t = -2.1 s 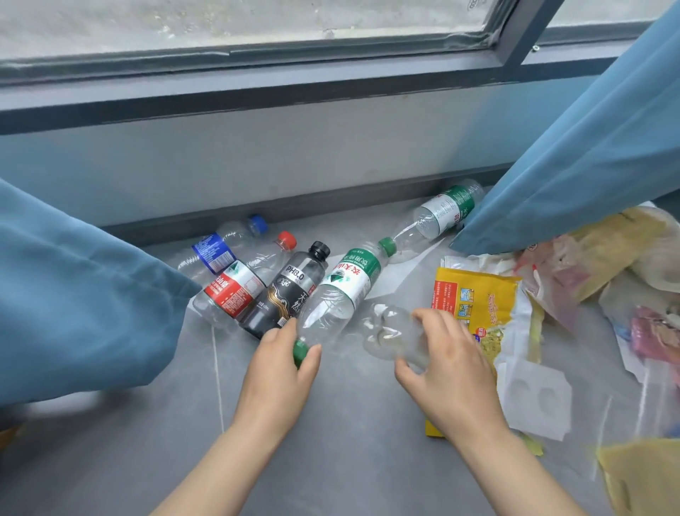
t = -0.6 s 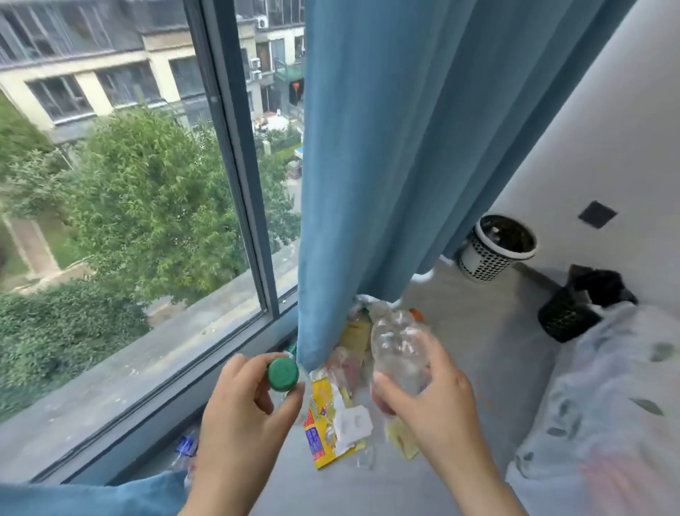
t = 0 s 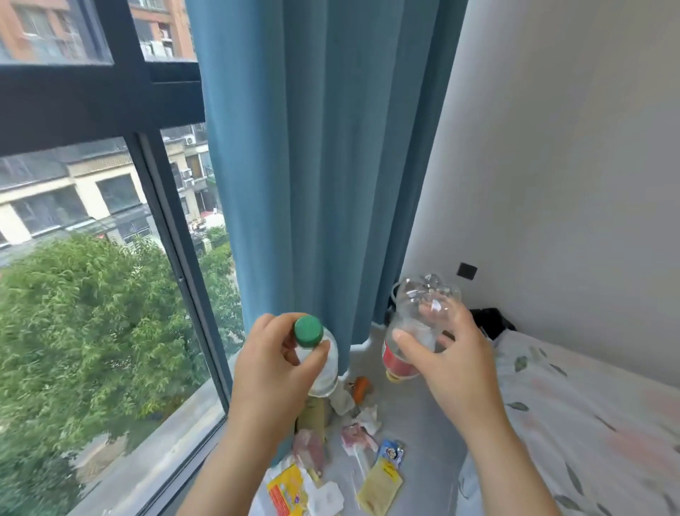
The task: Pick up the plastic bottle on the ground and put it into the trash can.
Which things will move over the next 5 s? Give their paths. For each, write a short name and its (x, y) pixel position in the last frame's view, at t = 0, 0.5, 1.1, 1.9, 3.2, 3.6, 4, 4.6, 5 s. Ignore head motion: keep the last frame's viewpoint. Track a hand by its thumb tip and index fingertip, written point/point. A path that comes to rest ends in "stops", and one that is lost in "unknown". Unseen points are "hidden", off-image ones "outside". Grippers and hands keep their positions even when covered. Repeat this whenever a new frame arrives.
clear water bottle with green cap and label: (318, 360) (435, 278) (481, 251) (484, 229) (436, 214) (426, 224) (417, 247) (425, 265) (425, 265)
clear bottle with red label and yellow cap: (415, 328) (615, 235) (638, 203) (582, 182) (484, 176) (464, 180) (454, 195) (449, 205) (442, 214)
left hand: (327, 340)/(320, 334) (505, 237)/(502, 228) (543, 200)/(540, 190) (530, 179)/(530, 171) (458, 168)/(455, 164) (442, 177)/(438, 175) (430, 201)/(426, 199) (430, 217)/(425, 218) (426, 219)/(421, 220)
right hand: (396, 332)/(425, 295) (575, 241)/(611, 200) (600, 215)/(634, 186) (565, 191)/(585, 172) (481, 180)/(487, 171) (462, 182)/(467, 174) (451, 197)/(455, 191) (447, 206)/(451, 202) (440, 214)/(443, 210)

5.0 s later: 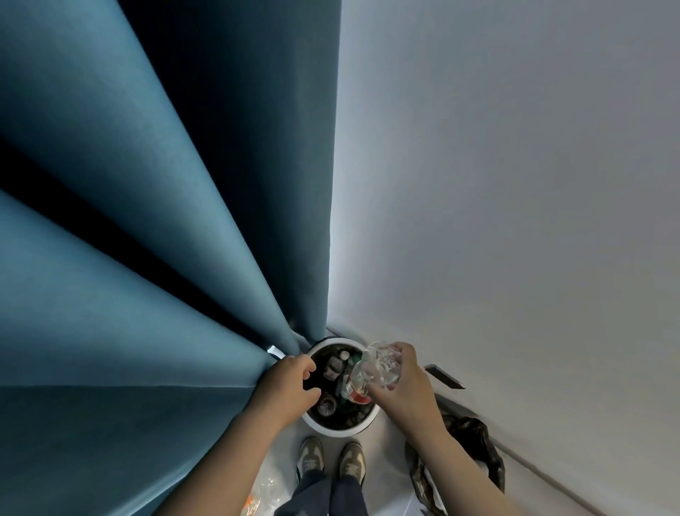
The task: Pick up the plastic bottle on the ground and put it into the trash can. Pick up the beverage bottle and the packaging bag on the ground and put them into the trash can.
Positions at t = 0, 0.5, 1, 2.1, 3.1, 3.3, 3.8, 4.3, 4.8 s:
clear bottle with red label and yellow cap: (373, 372) (325, 388) hidden hidden hidden hidden hidden hidden hidden
left hand: (320, 384)/(315, 363) (311, 391)/(306, 368) (307, 415)/(298, 390) outside unknown
right hand: (364, 383)/(385, 349) (373, 394)/(371, 375) (379, 413)/(371, 385) outside unknown

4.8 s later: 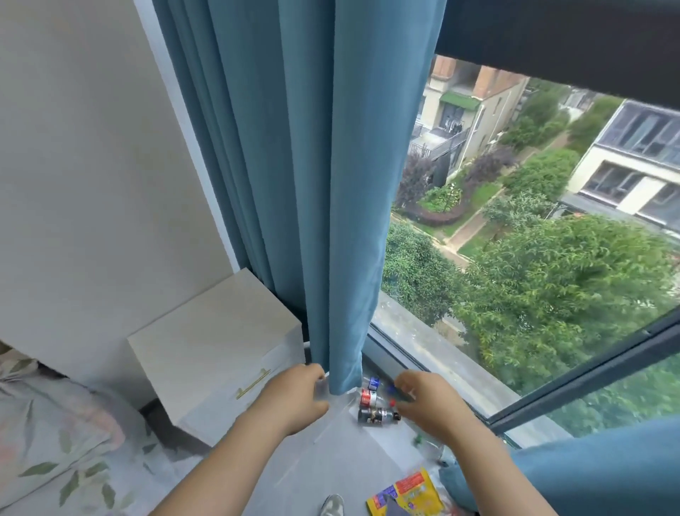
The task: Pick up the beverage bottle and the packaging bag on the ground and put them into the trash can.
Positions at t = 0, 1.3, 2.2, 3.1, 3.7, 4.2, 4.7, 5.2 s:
bunch of yellow and clear-white packaging bags: (406, 500) (406, 500) (406, 500) (406, 500) (401, 515) (401, 514) (391, 491) (388, 487)
left hand: (327, 394)/(325, 375) (391, 380)/(401, 381) (401, 446)/(409, 444) (380, 464)/(389, 464) (379, 462)/(387, 461) (378, 458)/(386, 457) stops
right hand: (398, 402)/(397, 392) (405, 449)/(415, 445) (416, 497)/(424, 496) outside outside (407, 514)/outside (392, 489)/(406, 513) (394, 498)/(397, 508)

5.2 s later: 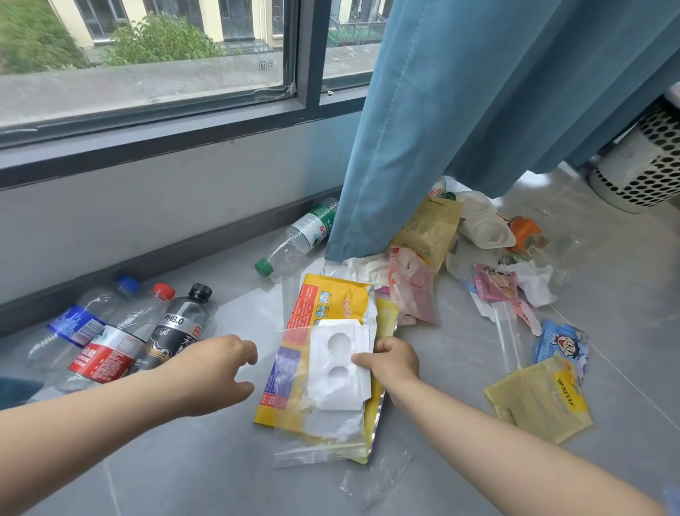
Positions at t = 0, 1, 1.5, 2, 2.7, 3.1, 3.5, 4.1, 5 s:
black PH8.0 bottle: (175, 332) (195, 345) (219, 369) (220, 372) (239, 329) (293, 257) (315, 78) hidden hidden
bunch of yellow and clear-white packaging bags: (325, 366) (308, 372) (283, 402) (283, 395) (347, 335) (396, 254) outside hidden hidden
left hand: (259, 372)/(263, 348) (197, 366)/(177, 338) (228, 392)/(203, 369) (231, 392)/(205, 371) (246, 352)/(236, 311) (311, 267)/(300, 205) outside unknown
right hand: (351, 358)/(367, 359) (327, 342)/(353, 306) (296, 382)/(327, 357) (270, 387)/(304, 358) (355, 345)/(371, 341) (411, 270)/(464, 262) outside unknown

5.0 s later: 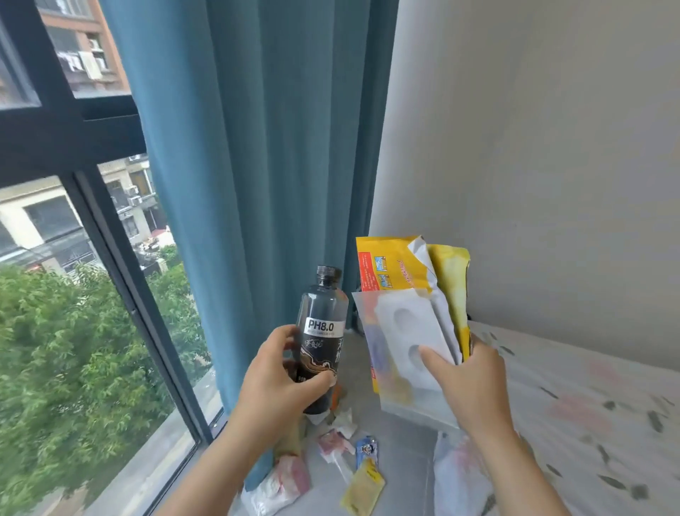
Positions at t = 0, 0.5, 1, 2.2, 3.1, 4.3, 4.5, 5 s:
black PH8.0 bottle: (320, 339) (403, 299) (400, 271) (402, 240) (372, 283) (373, 305) stops
bunch of yellow and clear-white packaging bags: (412, 329) (528, 276) (502, 246) (465, 214) (426, 251) (442, 283) (453, 291) (448, 307)
left hand: (329, 376)/(313, 334) (451, 308)/(429, 276) (431, 262)/(415, 243) (422, 216)/(417, 211) (384, 255)/(378, 255) (403, 287)/(401, 286) (422, 288)/(419, 285) (441, 296)/(439, 296)
right hand: (421, 347)/(458, 366) (529, 291)/(572, 303) (505, 257)/(529, 261) (471, 215)/(480, 215) (429, 246)/(432, 245) (443, 280)/(447, 277) (452, 287)/(457, 288) (452, 299)/(456, 301)

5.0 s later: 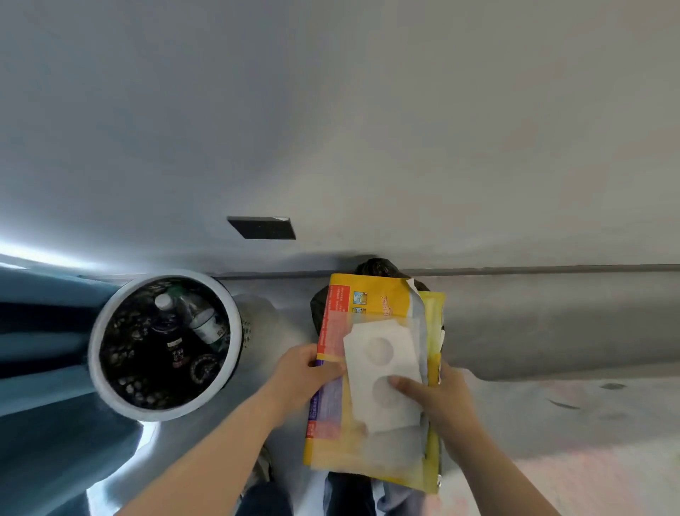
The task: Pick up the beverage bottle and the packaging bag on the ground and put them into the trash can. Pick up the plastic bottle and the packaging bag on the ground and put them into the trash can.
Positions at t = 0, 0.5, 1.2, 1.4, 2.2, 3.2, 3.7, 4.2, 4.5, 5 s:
bunch of yellow and clear-white packaging bags: (375, 380) (353, 362) (375, 354) (369, 371) (371, 367) (352, 357) (352, 357) (352, 357) (352, 357) hidden
left hand: (345, 364)/(340, 366) (345, 357)/(336, 349) (374, 343)/(363, 332) (365, 358)/(349, 343) (376, 317)/(353, 332) (346, 340)/(336, 344) (179, 431)/(171, 408) unknown
right hand: (388, 382)/(400, 365) (392, 364)/(403, 361) (422, 372)/(419, 347) (423, 372)/(418, 346) (425, 375)/(420, 351) (412, 373)/(408, 343) (344, 443)/(331, 370) unknown

